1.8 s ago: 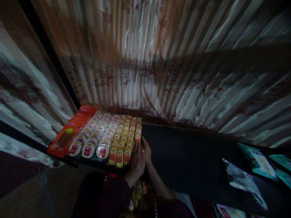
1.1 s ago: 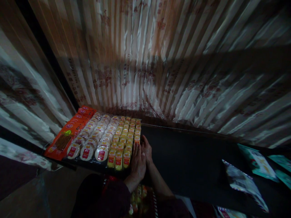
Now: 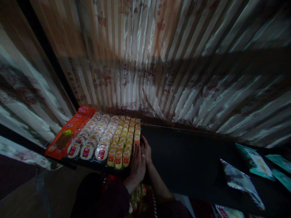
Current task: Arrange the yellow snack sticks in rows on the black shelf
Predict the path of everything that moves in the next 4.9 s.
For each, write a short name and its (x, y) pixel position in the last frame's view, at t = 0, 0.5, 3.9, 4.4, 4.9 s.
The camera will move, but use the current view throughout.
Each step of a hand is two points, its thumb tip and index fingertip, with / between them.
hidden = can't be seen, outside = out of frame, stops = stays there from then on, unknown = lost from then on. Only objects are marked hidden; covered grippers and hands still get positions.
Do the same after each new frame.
left hand: (143, 155)/(139, 146) (143, 171)/(140, 161) unknown
right hand: (142, 143)/(142, 137) (144, 155)/(143, 148) unknown

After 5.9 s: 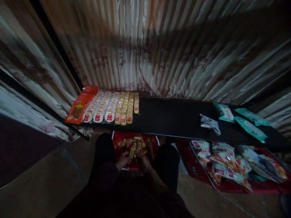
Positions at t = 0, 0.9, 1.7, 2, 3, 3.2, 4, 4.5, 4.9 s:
left hand: (133, 156)/(132, 154) (130, 153)/(130, 150) (131, 152)/(132, 153) (131, 152)/(132, 153) (131, 152)/(132, 152) (130, 151)/(131, 151) (127, 150)/(130, 153) (129, 152)/(130, 151) unknown

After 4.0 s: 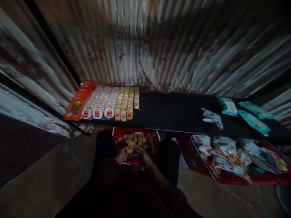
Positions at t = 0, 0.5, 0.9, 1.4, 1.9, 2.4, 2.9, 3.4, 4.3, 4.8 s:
yellow snack pack with red label: (130, 147) (131, 148) (133, 146) (136, 141) (139, 133) (141, 122) (140, 116) (140, 112) (139, 109) (138, 108)
right hand: (136, 149)/(134, 146) (136, 149)/(134, 146) (135, 149)/(134, 144) (137, 145)/(137, 140) (140, 137)/(142, 130) (141, 126)/(143, 121) (140, 119)/(140, 116) (140, 116)/(141, 113) (140, 112)/(140, 109) (140, 111)/(140, 108)

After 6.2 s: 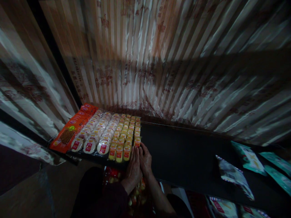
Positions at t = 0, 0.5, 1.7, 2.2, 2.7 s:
left hand: (139, 162)/(138, 149) (140, 162)/(137, 149) (139, 172)/(140, 160) (137, 182)/(142, 169) (136, 191)/(140, 176)
right hand: (140, 148)/(139, 143) (140, 148)/(139, 142) (142, 158)/(141, 151) (138, 173)/(134, 164) (134, 187)/(133, 173)

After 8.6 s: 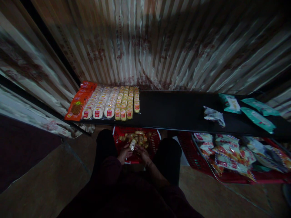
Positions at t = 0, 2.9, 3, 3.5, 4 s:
yellow snack pack with red label: (132, 145) (135, 145) (135, 146) (136, 143) (138, 140)
left hand: (132, 148)/(130, 144) (132, 149)/(133, 147) (132, 148)/(132, 146) (134, 147)/(134, 144) (136, 143)/(137, 140)

